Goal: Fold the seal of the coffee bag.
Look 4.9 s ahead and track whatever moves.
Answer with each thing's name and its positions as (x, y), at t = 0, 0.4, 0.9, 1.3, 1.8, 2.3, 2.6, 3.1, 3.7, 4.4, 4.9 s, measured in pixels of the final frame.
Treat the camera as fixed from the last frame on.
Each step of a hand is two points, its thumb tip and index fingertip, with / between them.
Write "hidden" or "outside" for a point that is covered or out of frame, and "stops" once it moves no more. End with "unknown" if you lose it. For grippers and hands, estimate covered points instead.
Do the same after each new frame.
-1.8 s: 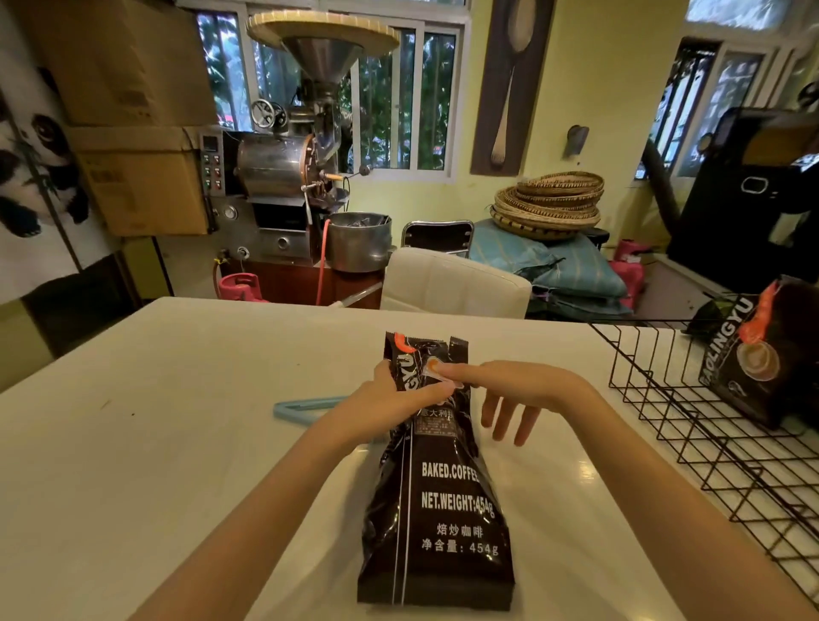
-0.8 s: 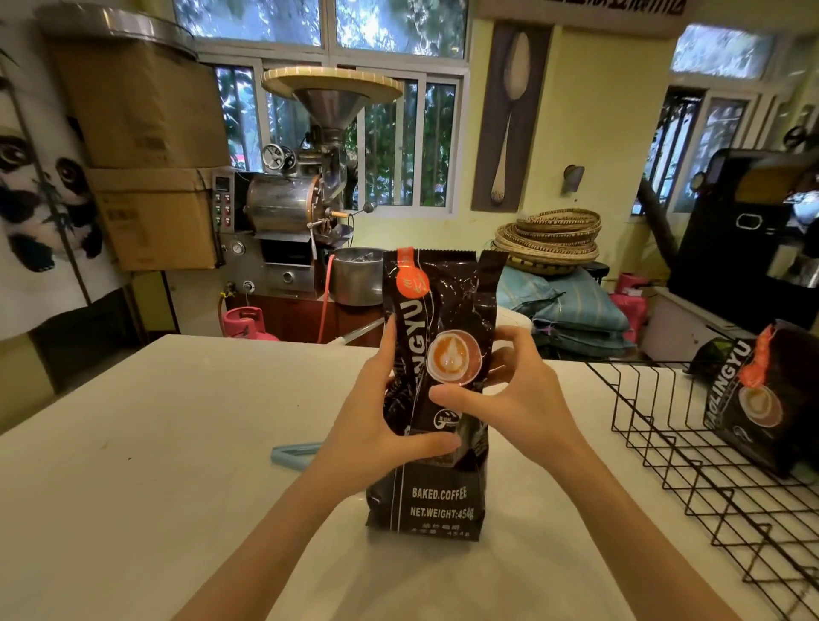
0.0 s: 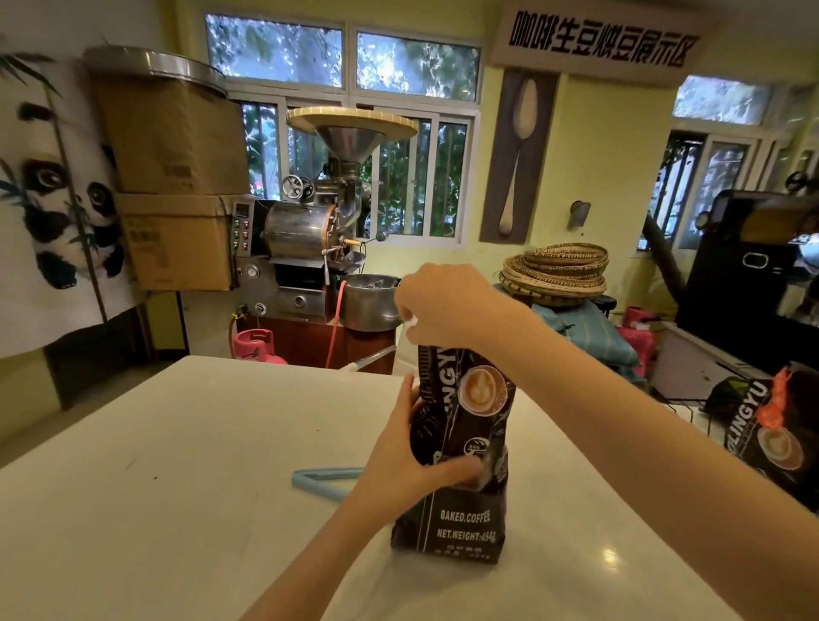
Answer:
dark brown coffee bag: (461, 442) (462, 441) (466, 440) (459, 441) (469, 450) (467, 449) (466, 443) (475, 440) (483, 453) (476, 449) (476, 449)
left hand: (479, 452)/(442, 372) (421, 418)/(436, 416) (413, 421)/(432, 443) (474, 446)/(430, 403) (483, 456)/(433, 411) (419, 429)/(428, 437) (413, 438)/(432, 451) (414, 409)/(431, 433) (503, 385)/(485, 346) (537, 360)/(494, 372) (550, 369)/(502, 377)
right hand: (404, 317)/(399, 304) (412, 336)/(422, 325) (424, 322)/(444, 328) (387, 349)/(414, 335) (374, 345)/(433, 338) (362, 337)/(406, 332) (364, 330)/(418, 330) (516, 329)/(552, 275) (469, 486)/(479, 440) (470, 480)/(467, 436) (491, 431)/(454, 457)

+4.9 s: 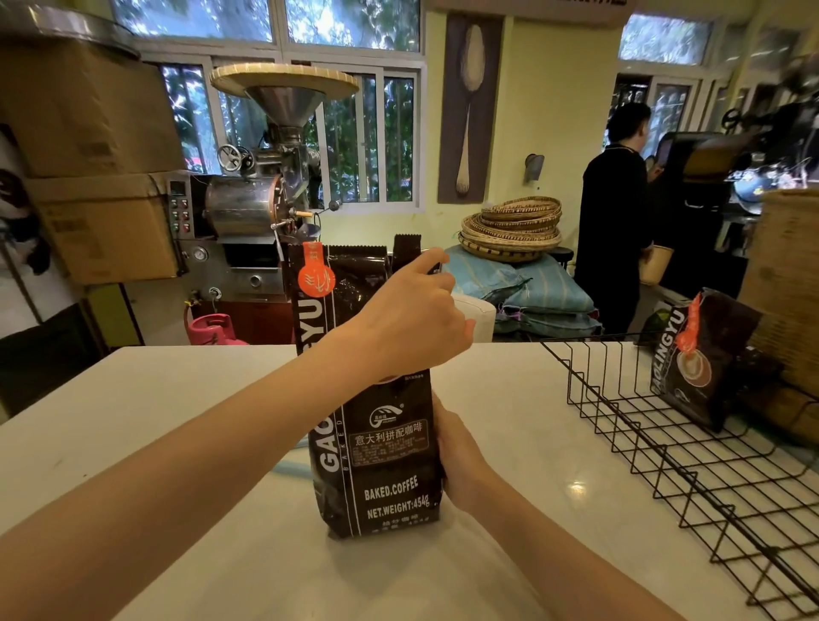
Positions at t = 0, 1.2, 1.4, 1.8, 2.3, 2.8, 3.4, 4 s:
left hand: (468, 315)/(424, 329) (464, 281)/(446, 243) (346, 345)/(307, 312) (342, 387)/(357, 381) (330, 331)/(350, 339) (330, 326)/(323, 293) (333, 316)/(338, 277) (338, 324)/(347, 333)
right hand: (423, 383)/(385, 413) (389, 417)/(394, 385) (398, 407)/(401, 384) (394, 410)/(400, 391) (408, 353)/(398, 334) (421, 329)/(421, 296) (417, 326)/(415, 279) (407, 323)/(402, 302)

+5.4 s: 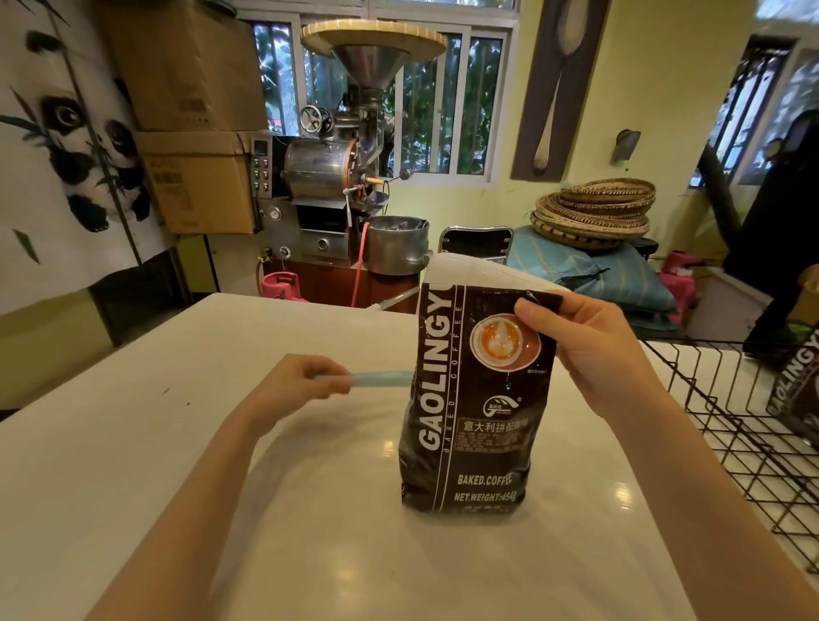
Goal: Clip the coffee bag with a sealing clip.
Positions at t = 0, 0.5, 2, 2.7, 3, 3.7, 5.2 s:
dark brown coffee bag: (479, 397) (478, 399) (482, 400) (482, 404) (482, 402) (483, 407) (572, 339)
light blue sealing clip: (376, 379) (440, 278) (508, 310) (545, 309) (544, 309) (549, 312) (618, 235)
left hand: (354, 379)/(358, 379) (382, 297)/(392, 291) (478, 318)/(468, 237) (551, 313)/(539, 301) (552, 312)/(545, 299) (560, 312)/(567, 297) (551, 356)/(530, 296)
right hand: (516, 305)/(505, 287) (516, 307)/(506, 291) (549, 316)/(544, 299) (554, 318)/(547, 300) (551, 318)/(552, 296) (559, 318)/(558, 303) (592, 365)/(617, 313)

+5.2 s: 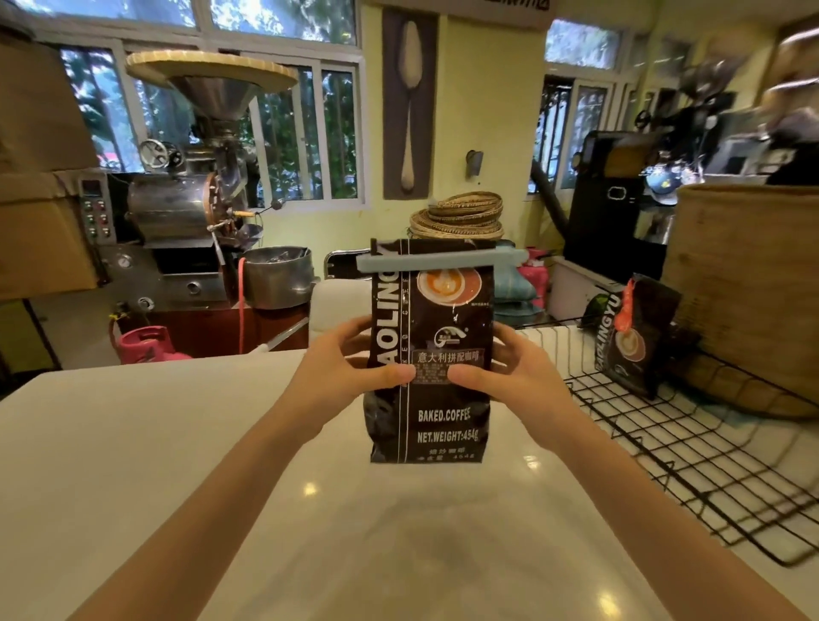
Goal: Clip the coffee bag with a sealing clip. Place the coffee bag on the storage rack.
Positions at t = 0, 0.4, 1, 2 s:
dark brown coffee bag: (431, 351) (661, 283) (785, 380) (811, 384)
light blue sealing clip: (442, 260) (709, 184) outside outside
left hand: (414, 371)/(392, 319) (632, 297)/(635, 268) (753, 378)/(764, 352) (796, 377)/(754, 322)
right hand: (449, 371)/(463, 321) (678, 305)/(682, 277) (779, 396)/outside outside

